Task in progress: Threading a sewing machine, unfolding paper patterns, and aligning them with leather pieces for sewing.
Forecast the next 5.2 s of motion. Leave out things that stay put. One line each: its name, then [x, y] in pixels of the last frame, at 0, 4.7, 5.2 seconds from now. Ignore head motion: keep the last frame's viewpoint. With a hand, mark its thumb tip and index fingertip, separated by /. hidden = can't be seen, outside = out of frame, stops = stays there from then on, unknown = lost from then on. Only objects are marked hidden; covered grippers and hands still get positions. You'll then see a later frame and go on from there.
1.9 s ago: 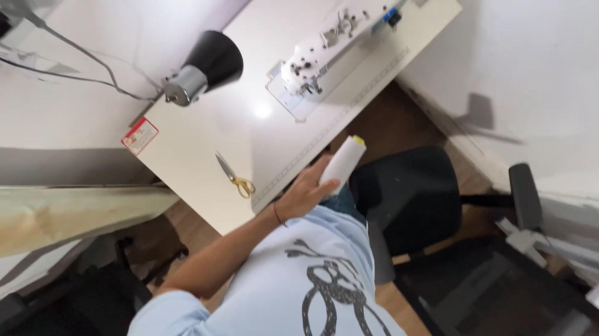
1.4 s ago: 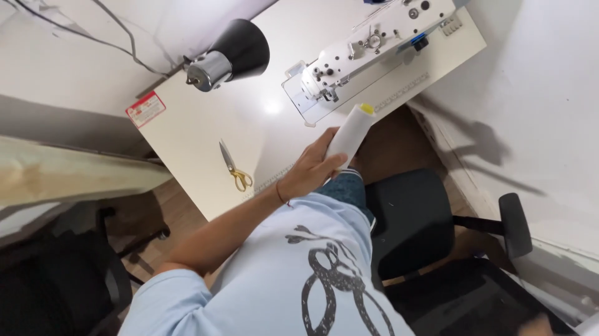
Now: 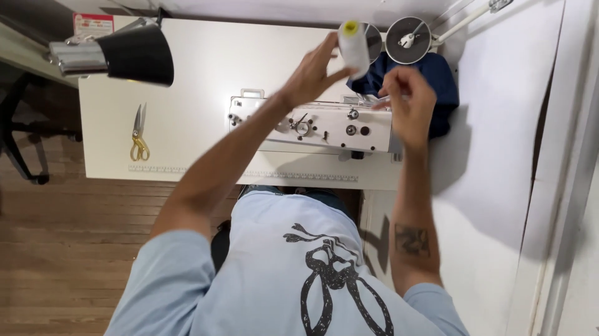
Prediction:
white thread cone: [353, 49] hidden [365, 35]
left hand: [355, 67]/[353, 40] outside [360, 105]/[358, 99]

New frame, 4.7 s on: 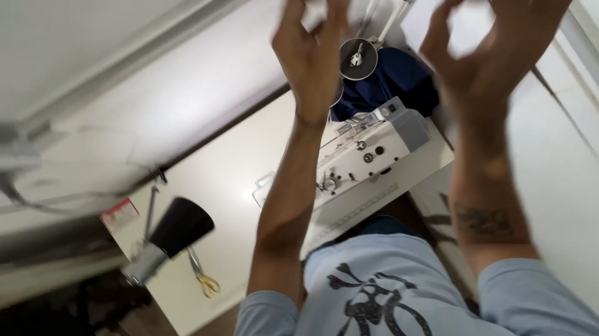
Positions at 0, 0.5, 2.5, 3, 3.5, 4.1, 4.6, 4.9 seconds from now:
white thread strand: hidden hidden hidden hidden hidden [434, 107] [429, 141] [429, 137]
left hand: [344, 2]/[336, 19] [389, 162]/[382, 156] unknown

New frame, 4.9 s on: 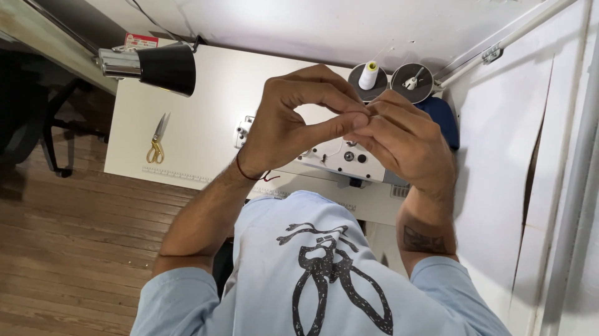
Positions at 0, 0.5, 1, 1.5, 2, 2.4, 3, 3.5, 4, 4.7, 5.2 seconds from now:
white thread strand: [369, 114] [364, 103] [354, 95] [370, 101] [385, 108] [379, 108] [380, 111] [380, 113] [378, 116] [380, 123] [383, 130]
left hand: [365, 124]/[369, 107] [352, 107]/[352, 99] [345, 97]/[344, 99] [362, 112]/[363, 106] [370, 118]/[376, 105] [368, 121]/[363, 116] [371, 118]/[376, 113] [371, 118]/[368, 119] [373, 121]/[373, 115] [369, 123]/[371, 123] [360, 128]/[365, 117]
right hand: [346, 137]/[356, 129] [383, 104]/[380, 108] [358, 104]/[365, 100] [370, 103]/[371, 106] [397, 102]/[392, 103] [401, 98]/[397, 97] [386, 126]/[386, 120] [377, 120]/[390, 117] [384, 123]/[387, 115] [389, 125]/[388, 116] [414, 123]/[406, 132]

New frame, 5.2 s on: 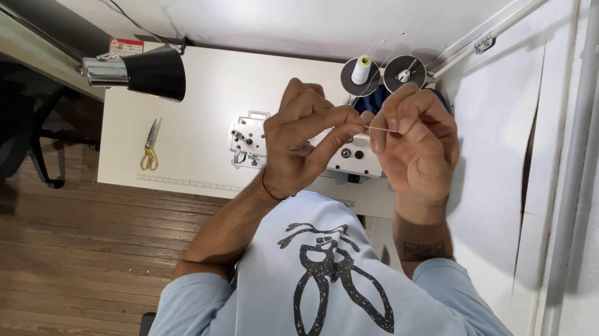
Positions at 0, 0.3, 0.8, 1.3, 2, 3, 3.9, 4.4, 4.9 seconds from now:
white thread strand: [380, 129] [374, 124] [375, 125] [382, 122] [370, 114] [369, 62] [371, 130] [321, 118] hidden
left hand: [356, 127]/[361, 117] [353, 124]/[357, 117] [354, 107]/[356, 107] [356, 118]/[355, 117] [348, 95]/[351, 91] unknown
right hand: [411, 120]/[403, 129] [402, 118]/[396, 127] [397, 137]/[390, 142] [420, 122]/[413, 122] [395, 126]/[385, 128] [417, 53]/[415, 56] [398, 135]/[406, 135] [303, 186]/[306, 180] [184, 228]/[186, 217]

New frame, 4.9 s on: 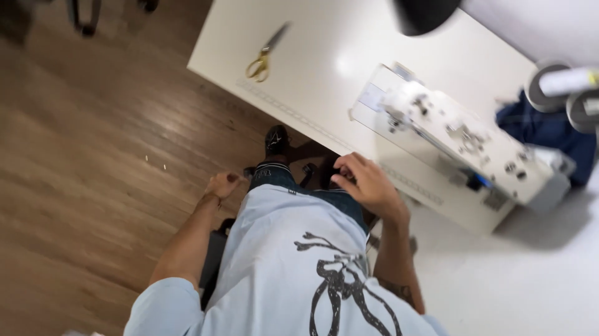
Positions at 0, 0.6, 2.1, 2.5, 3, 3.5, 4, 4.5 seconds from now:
left hand: [243, 179]/[239, 180] [244, 212]/[243, 210] outside outside outside outside outside outside
right hand: [334, 180]/[337, 168] [276, 176]/[273, 169] outside outside outside outside outside outside

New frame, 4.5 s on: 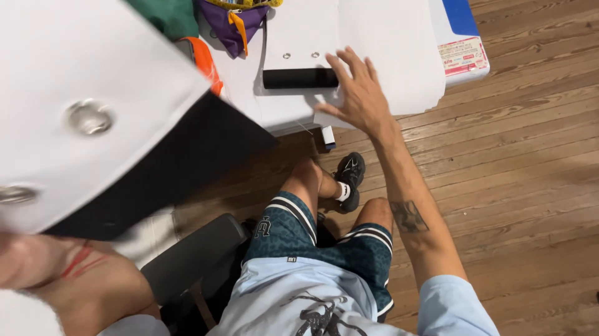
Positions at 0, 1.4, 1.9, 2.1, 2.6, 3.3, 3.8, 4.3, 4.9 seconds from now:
black and white leather piece with eyelets: [122, 121] [302, 95] [569, 317] outside outside outside outside outside outside
white paper pattern sheet: [391, 51] outside outside outside outside outside outside outside outside
left hand: [19, 206]/outside [303, 173]/[272, 117] [444, 333]/[482, 330] [421, 327]/outside outside outside outside outside outside
right hand: [313, 109]/[327, 57] outside outside outside outside outside outside outside outside

